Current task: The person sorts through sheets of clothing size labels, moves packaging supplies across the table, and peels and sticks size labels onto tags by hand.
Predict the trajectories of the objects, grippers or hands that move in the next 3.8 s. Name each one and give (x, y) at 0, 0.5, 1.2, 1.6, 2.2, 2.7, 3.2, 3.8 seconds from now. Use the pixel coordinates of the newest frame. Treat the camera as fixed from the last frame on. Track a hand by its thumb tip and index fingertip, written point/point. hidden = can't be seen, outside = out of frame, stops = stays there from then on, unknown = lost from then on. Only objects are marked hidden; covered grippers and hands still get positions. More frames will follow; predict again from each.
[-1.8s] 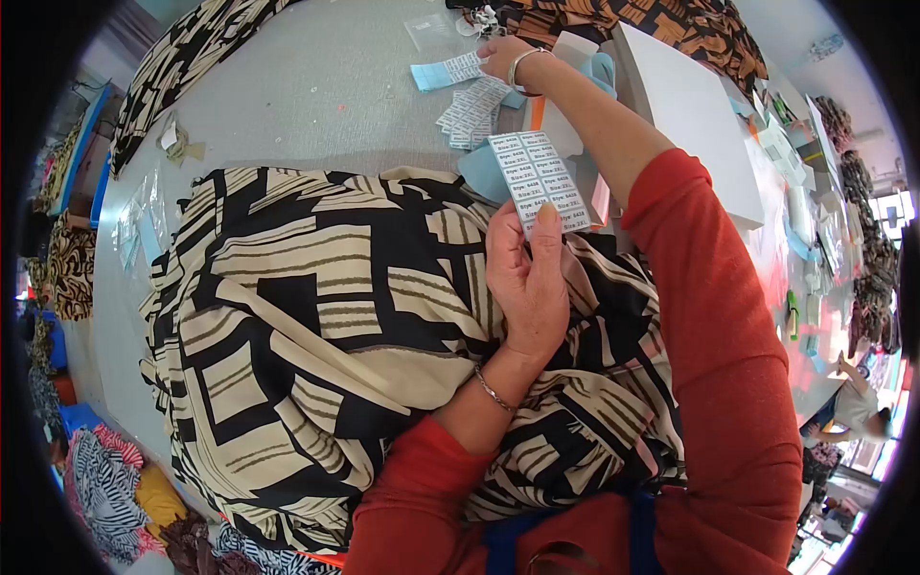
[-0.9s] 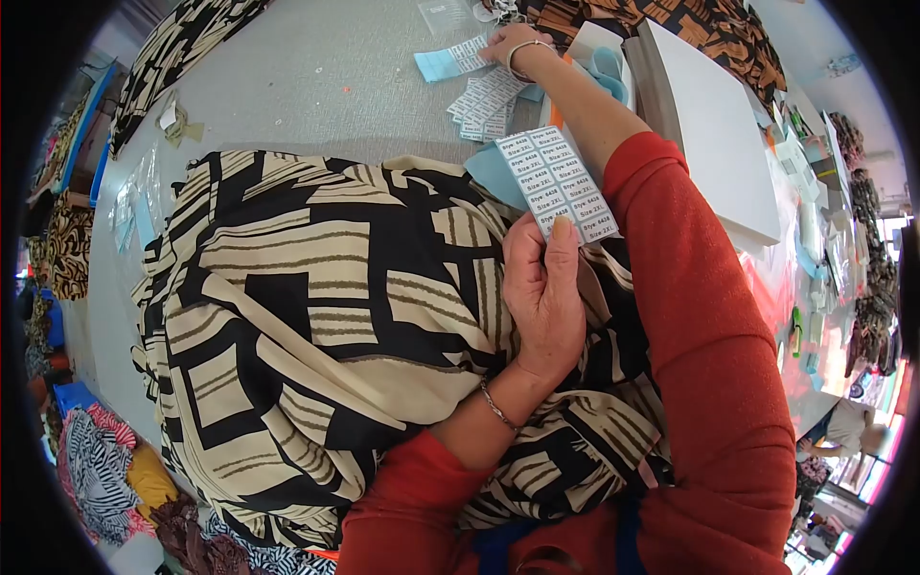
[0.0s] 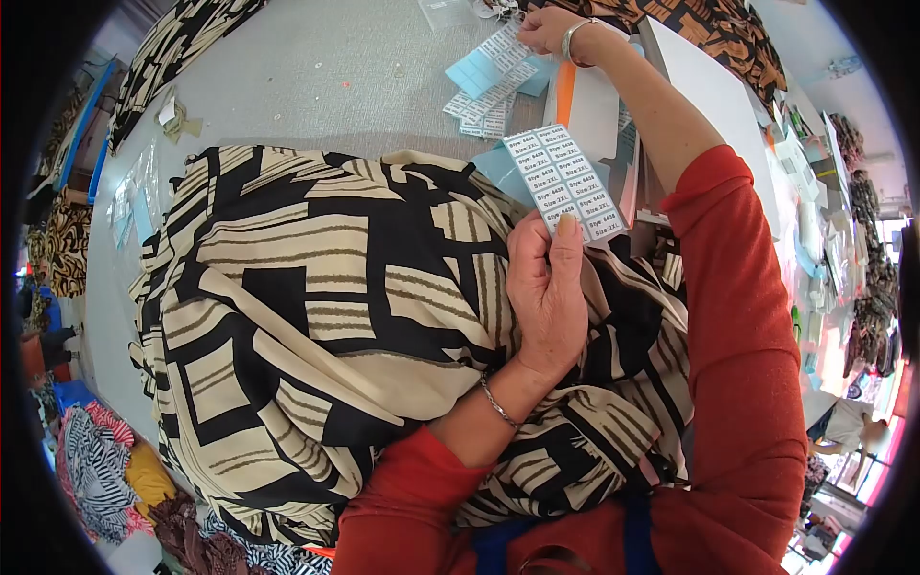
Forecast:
curled strip of size labels on blue backing: (562, 183) (562, 183) (574, 188) (583, 194) (586, 197) (583, 196) (573, 190) (547, 187)
short full size label sheet: (483, 98) (483, 98) (483, 98) (483, 98) (470, 102) (532, 56) (639, 62) (640, 117)
left hand: (566, 226)/(575, 222) (566, 228)/(572, 214) (586, 236)/(586, 231) (596, 238)/(595, 234) (602, 242)/(598, 235) (598, 241)/(598, 242) (579, 238)/(588, 233) (543, 231)/(547, 220)
right hand: (519, 37)/(537, 47) (523, 34)/(539, 45) (528, 33)/(536, 30) (513, 93)/(518, 83) (479, 123)/(495, 104) (555, 29)/(535, 28) (672, 69)/(662, 54) (649, 158)/(644, 141)

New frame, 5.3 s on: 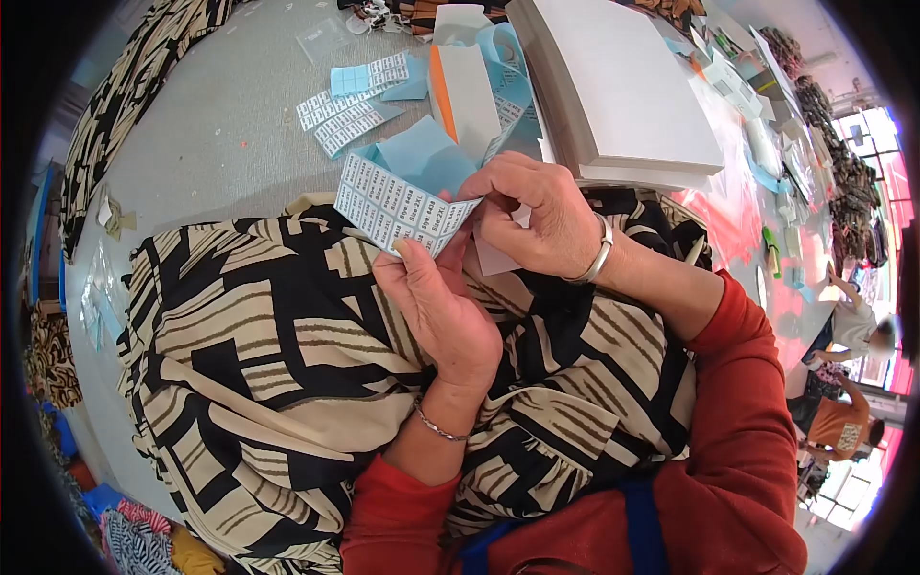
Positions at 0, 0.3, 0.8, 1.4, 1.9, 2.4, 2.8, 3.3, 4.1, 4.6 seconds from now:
curled strip of size labels on blue backing: (400, 206) (401, 206) (405, 205) (405, 204) (402, 203) (404, 200) (401, 199) (398, 204) (531, 184) (515, 207)
short full size label sheet: (505, 124) (505, 124) (505, 124) (505, 124) (505, 124) (505, 124) (505, 124) (513, 167) (583, 203) hidden
left hand: (399, 244)/(415, 226) (401, 244)/(416, 226) (406, 245)/(417, 222) (407, 243)/(421, 222) (406, 241)/(420, 217) (408, 238)/(422, 220) (402, 242)/(419, 222) (401, 242)/(410, 222) (547, 252)/(542, 222) (539, 276)/(514, 251)
right hand: (499, 210)/(466, 196) (494, 211)/(464, 196) (496, 211)/(464, 196) (500, 210)/(469, 194) (508, 192)/(489, 168) (551, 84)/(551, 57) (499, 51)/(510, 35) (532, 191)/(550, 168) (624, 255)/(631, 217) (627, 225)/(619, 211)

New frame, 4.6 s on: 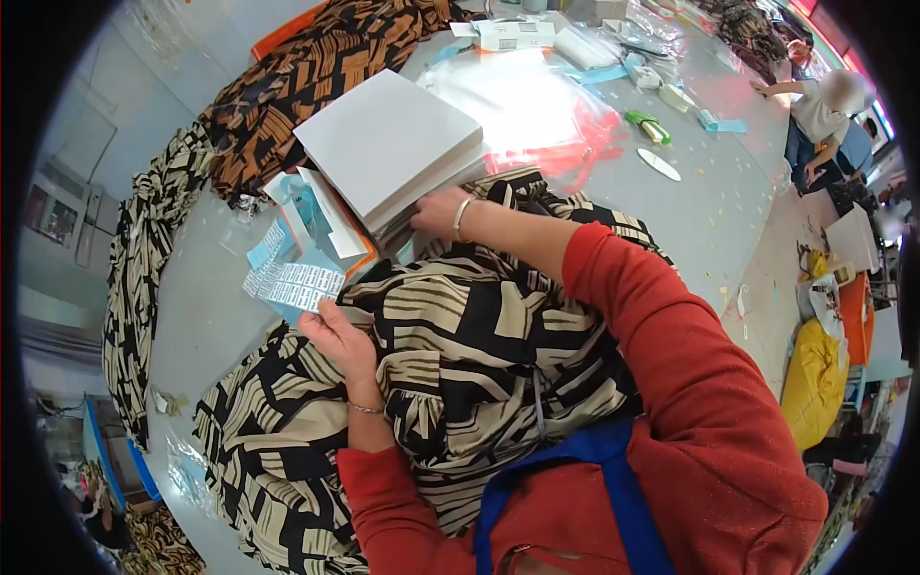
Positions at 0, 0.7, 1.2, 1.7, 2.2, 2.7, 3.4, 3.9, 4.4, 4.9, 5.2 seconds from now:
curled strip of size labels on blue backing: (296, 285) (558, 180) (558, 130) (556, 148) (550, 152) stops
short full size label sheet: hidden hidden (613, 174) (598, 168) (579, 170) stops
left hand: (324, 305)/(318, 301) (555, 191)/(546, 181) (572, 138)/(541, 132) (578, 170)/(577, 168) (572, 173)/(573, 172) stops
right hand: (435, 227)/(426, 222) (436, 212)/(432, 206) (615, 167)/(606, 153) (587, 163)/(577, 142) (574, 68)/(576, 66) (563, 73)/(575, 70) (564, 73)/(578, 72) stops

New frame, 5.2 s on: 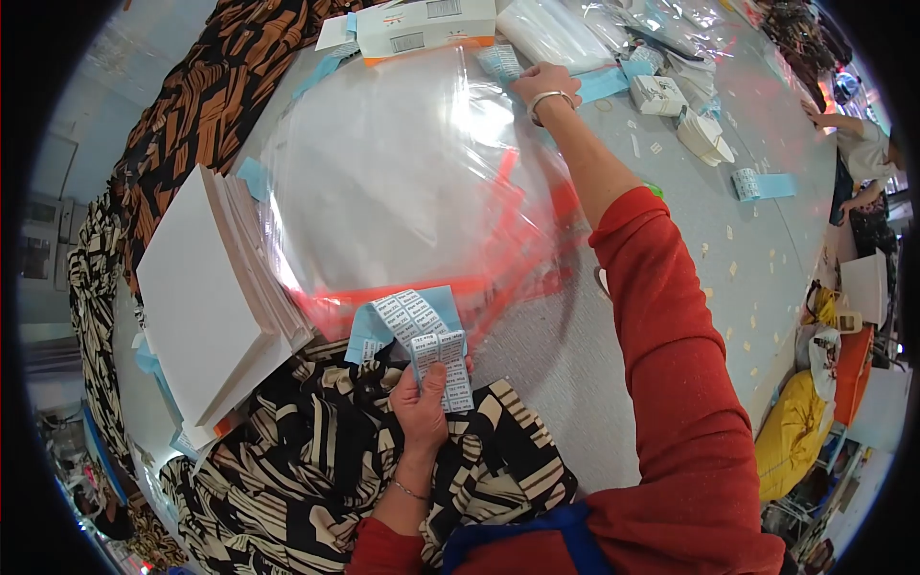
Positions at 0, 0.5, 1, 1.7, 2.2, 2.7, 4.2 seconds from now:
curled strip of size labels on blue backing: (407, 315) (407, 315) (406, 313) (394, 322) stops
long partly peeled blue label strip: (503, 66) (537, 95) (532, 77) (474, 376) (517, 373) (532, 373) (529, 375)
right hand: (514, 85)/(529, 79) (536, 98)/(546, 82) (532, 68)/(540, 52) (504, 382)/(497, 367) (537, 385)/(533, 376) (553, 385)/(545, 365) (545, 379)/(544, 364)

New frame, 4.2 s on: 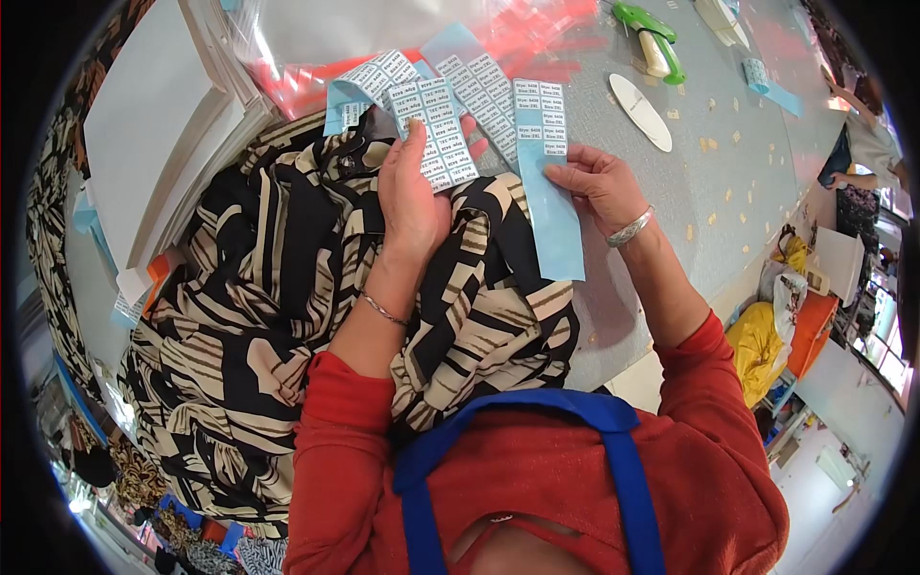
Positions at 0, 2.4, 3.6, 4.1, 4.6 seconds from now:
curled strip of size labels on blue backing: (375, 78) (468, 91) (476, 84) (460, 79) (454, 84)
long partly peeled blue label strip: (542, 141) (545, 110) (546, 77) (539, 69) (532, 73)
left hand: (414, 122)/(443, 104) (460, 144)/(461, 110) (466, 159)/(494, 153) (456, 162)/(482, 150) (455, 166)/(479, 161)
right hand: (551, 168)/(547, 157) (545, 92)/(542, 80) (542, 69)/(518, 64) (533, 65)/(508, 61) (519, 84)/(507, 63)

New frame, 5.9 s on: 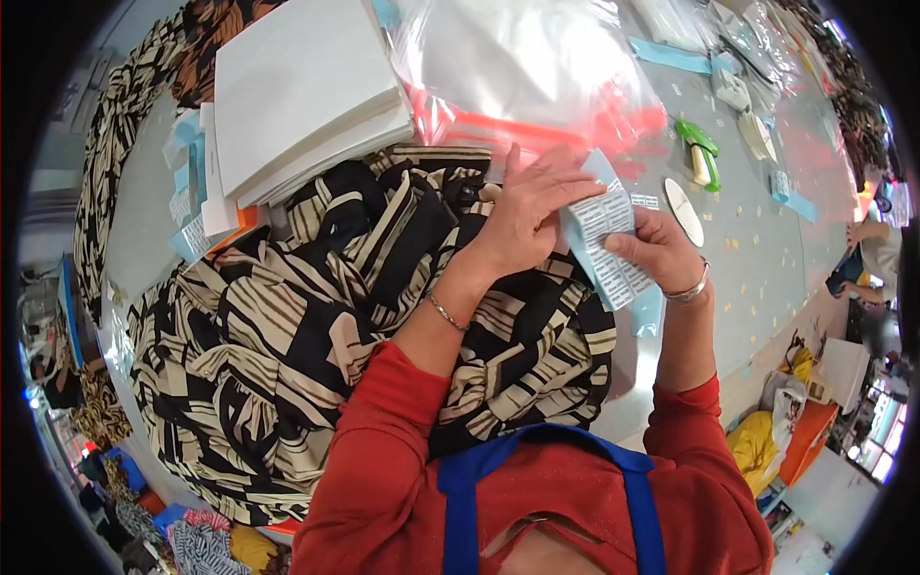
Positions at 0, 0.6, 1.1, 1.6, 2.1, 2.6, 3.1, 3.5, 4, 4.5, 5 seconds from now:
curled strip of size labels on blue backing: (602, 230) (532, 137) (397, 21) (432, 55) (434, 25) (430, 82) (425, 85) (423, 81) (427, 90) stops
stack of clear plastic bags with red edges: (517, 72) (517, 72) (517, 72) (535, 65) (549, 60) (545, 63) stops
left hand: (555, 215)/(597, 190) (510, 160)/(529, 133) (373, 137)/(389, 125) (455, 147)/(440, 130) (479, 145)/(468, 124) (497, 147)/(498, 132) (500, 152)/(502, 135) (503, 153)/(504, 136) (511, 151)/(509, 126) (477, 142)/(457, 129) (483, 147)/(446, 123)
right hand: (606, 240)/(593, 229) (538, 123)/(540, 116) (399, 10)/outside (434, 47)/(433, 43) (440, 12)/(438, 12) (438, 84)/(449, 79) (434, 87)/(442, 83) (430, 92)/(436, 81) (427, 90)/(436, 83) (433, 98)/(438, 86) (427, 102)/(440, 81)

